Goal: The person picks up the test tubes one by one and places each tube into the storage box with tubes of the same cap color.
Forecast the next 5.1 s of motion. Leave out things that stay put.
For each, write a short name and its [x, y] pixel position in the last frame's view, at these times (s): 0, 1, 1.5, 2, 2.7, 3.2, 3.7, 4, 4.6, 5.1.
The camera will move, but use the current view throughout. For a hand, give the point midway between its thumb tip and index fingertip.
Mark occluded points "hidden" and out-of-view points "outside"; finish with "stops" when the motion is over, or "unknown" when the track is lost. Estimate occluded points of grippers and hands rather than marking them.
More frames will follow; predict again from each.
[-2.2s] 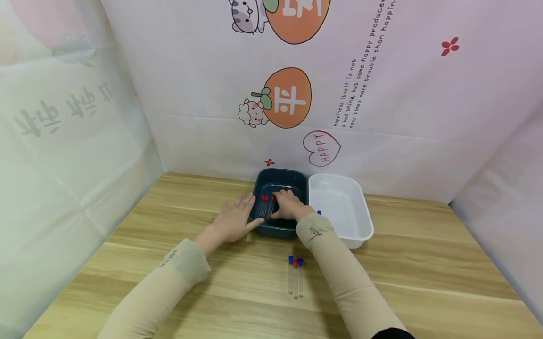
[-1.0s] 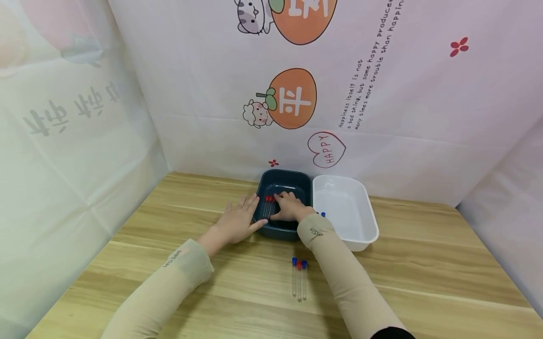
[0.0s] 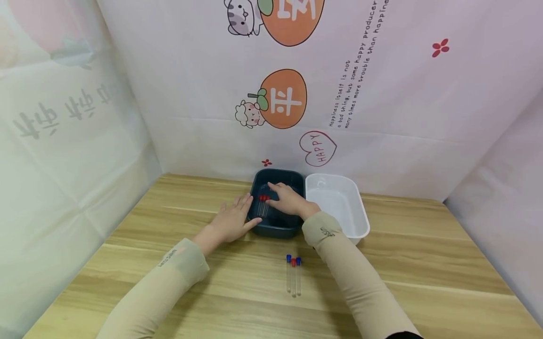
right hand: [272, 193] [268, 193] [276, 212] [290, 228] [309, 253] [304, 265] [302, 270] [302, 272] [302, 274] [305, 271]

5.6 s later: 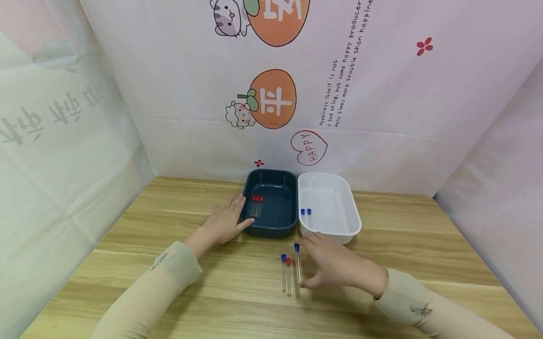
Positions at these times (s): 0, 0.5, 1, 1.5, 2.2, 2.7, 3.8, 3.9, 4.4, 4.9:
blue-capped test tube: [299, 265] [304, 259] [314, 236] [321, 222] [322, 213] [321, 214] [318, 215] [318, 216] stops
right hand: [303, 262] [307, 256] [318, 234] [326, 221] [327, 212] [325, 213] [322, 215] [322, 216] [322, 219] [321, 220]

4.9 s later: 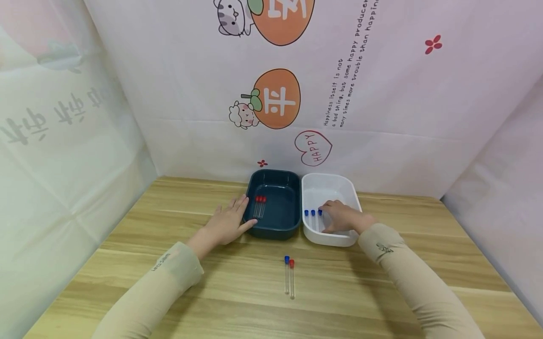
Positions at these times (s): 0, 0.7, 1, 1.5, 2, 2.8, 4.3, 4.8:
right hand: [325, 222] [325, 221] [326, 221] [323, 213] [322, 206] [315, 221] [297, 272] [295, 276]

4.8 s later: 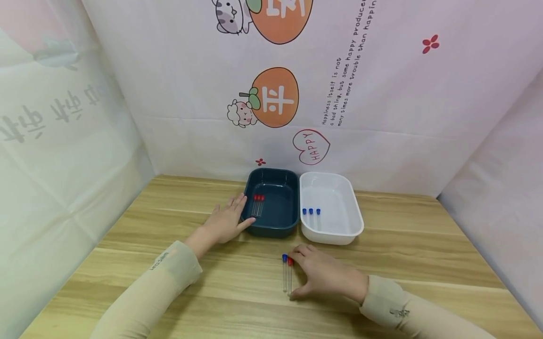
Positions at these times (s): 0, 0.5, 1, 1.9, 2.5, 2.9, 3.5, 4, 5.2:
red-capped test tube: [290, 278] [290, 278] [293, 276] [296, 256] [293, 241] [289, 227] [285, 215] [280, 206] [269, 201]
right hand: [293, 274] [292, 275] [295, 274] [300, 254] [297, 240] [292, 227] [288, 214] [284, 205] [273, 199]

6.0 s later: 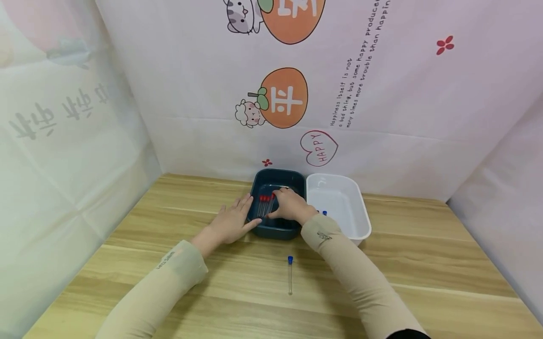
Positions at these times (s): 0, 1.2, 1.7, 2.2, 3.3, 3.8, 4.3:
right hand: [275, 205] [275, 208] [274, 207] [275, 202] [273, 199] [271, 211] [280, 229]

